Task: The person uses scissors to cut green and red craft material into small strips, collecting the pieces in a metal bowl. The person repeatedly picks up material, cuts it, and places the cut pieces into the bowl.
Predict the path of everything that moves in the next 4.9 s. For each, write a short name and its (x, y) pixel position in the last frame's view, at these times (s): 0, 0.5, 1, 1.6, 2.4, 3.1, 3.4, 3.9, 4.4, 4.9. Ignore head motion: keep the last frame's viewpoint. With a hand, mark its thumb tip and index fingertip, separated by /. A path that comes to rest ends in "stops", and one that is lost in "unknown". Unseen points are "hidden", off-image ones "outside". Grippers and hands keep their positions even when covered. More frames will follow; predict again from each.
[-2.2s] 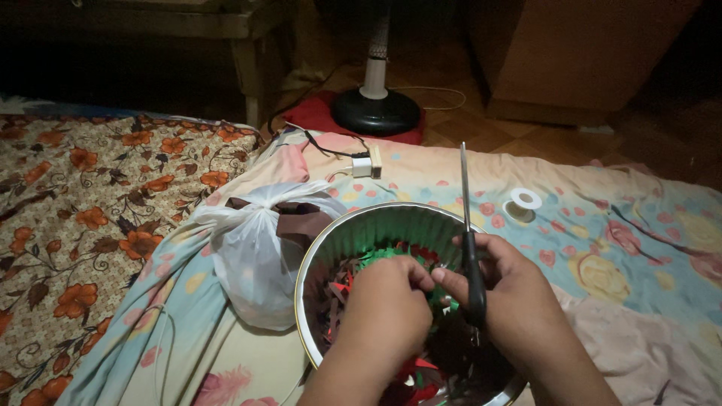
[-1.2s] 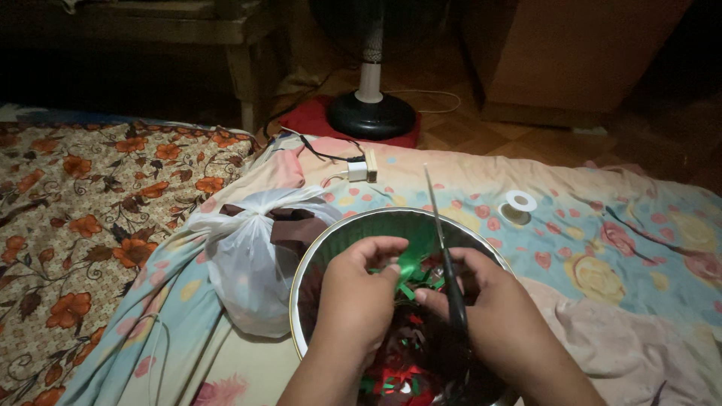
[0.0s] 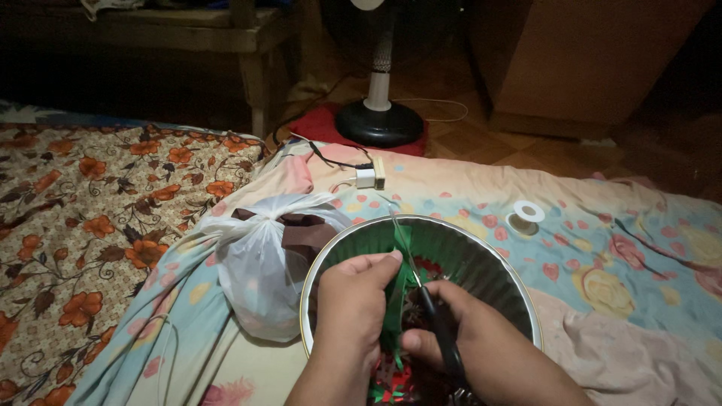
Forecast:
green ribbon piece: (398, 276) (396, 274) (397, 267) (392, 270) (396, 270) (394, 268) stops
left hand: (393, 253)/(401, 261) (391, 256)/(388, 251) (389, 258)/(385, 257) (385, 256)/(371, 243) (394, 261)/(383, 246) (393, 256)/(384, 255) (387, 255)/(380, 251) (381, 255)/(373, 247) stops
right hand: (396, 338)/(410, 314) (411, 333)/(417, 309) (408, 339)/(418, 322) (406, 353)/(412, 322) (405, 336)/(419, 313) (403, 345)/(413, 321) (410, 348)/(419, 336) (411, 354)/(409, 327) (411, 346)/(422, 332) (409, 348)/(409, 328)

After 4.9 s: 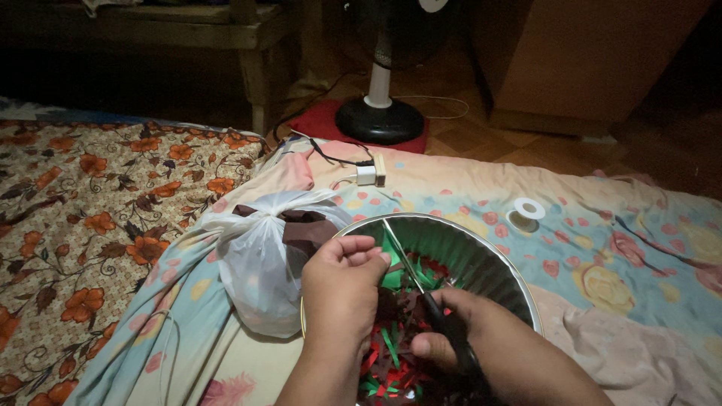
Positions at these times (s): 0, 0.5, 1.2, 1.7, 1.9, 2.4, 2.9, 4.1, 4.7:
black-handled scissors: (428, 298) (435, 290) (463, 257) (454, 280) (432, 287) (423, 292) (425, 296) stops
green ribbon piece: (390, 262) (390, 265) (436, 270) (404, 248) (393, 241) (387, 242) (385, 244) (390, 247) hidden
left hand: (387, 255)/(372, 243) (382, 258)/(380, 248) (423, 278)/(427, 279) (394, 255)/(395, 260) (381, 249)/(386, 255) (377, 248)/(382, 253) (381, 250)/(375, 243) (388, 252)/(383, 249) (381, 248)/(377, 247)
right hand: (408, 344)/(408, 323) (406, 332)/(413, 301) (437, 301)/(449, 259) (409, 330)/(431, 269) (404, 335)/(415, 286) (404, 336)/(410, 308) (407, 355)/(406, 313) (398, 351)/(407, 317) (415, 363)/(419, 318)

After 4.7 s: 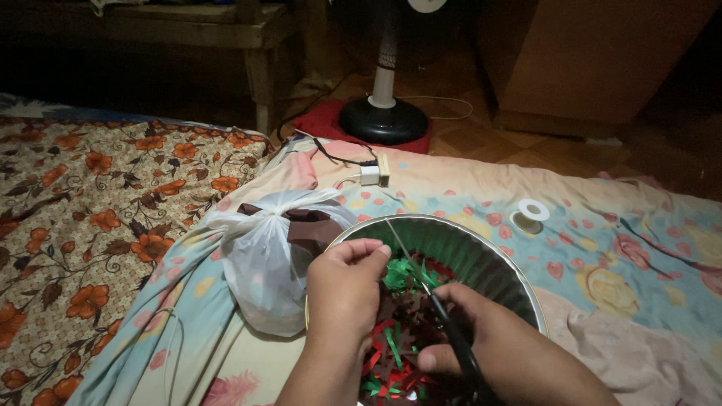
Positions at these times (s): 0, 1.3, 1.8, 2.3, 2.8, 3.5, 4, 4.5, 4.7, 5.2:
black-handled scissors: (432, 298) (446, 292) (459, 293) (504, 257) (511, 256) (445, 297) (440, 302) stops
left hand: (387, 247)/(384, 247) (391, 306)/(389, 292) (396, 324)/(390, 317) (455, 373)/(448, 363) (488, 363)/(489, 338) (388, 271)/(389, 268) (383, 257)/(363, 241) (386, 260)/(364, 241) (385, 259)/(362, 240) (385, 258)/(359, 236)
right hand: (421, 362)/(425, 318) (422, 331)/(432, 310) (436, 327)/(444, 318) (471, 276)/(481, 270) (475, 275)/(486, 271) (424, 346)/(420, 304) (427, 357)/(424, 318) (423, 352)/(423, 330) (431, 353)/(433, 326) (432, 357)/(424, 323)

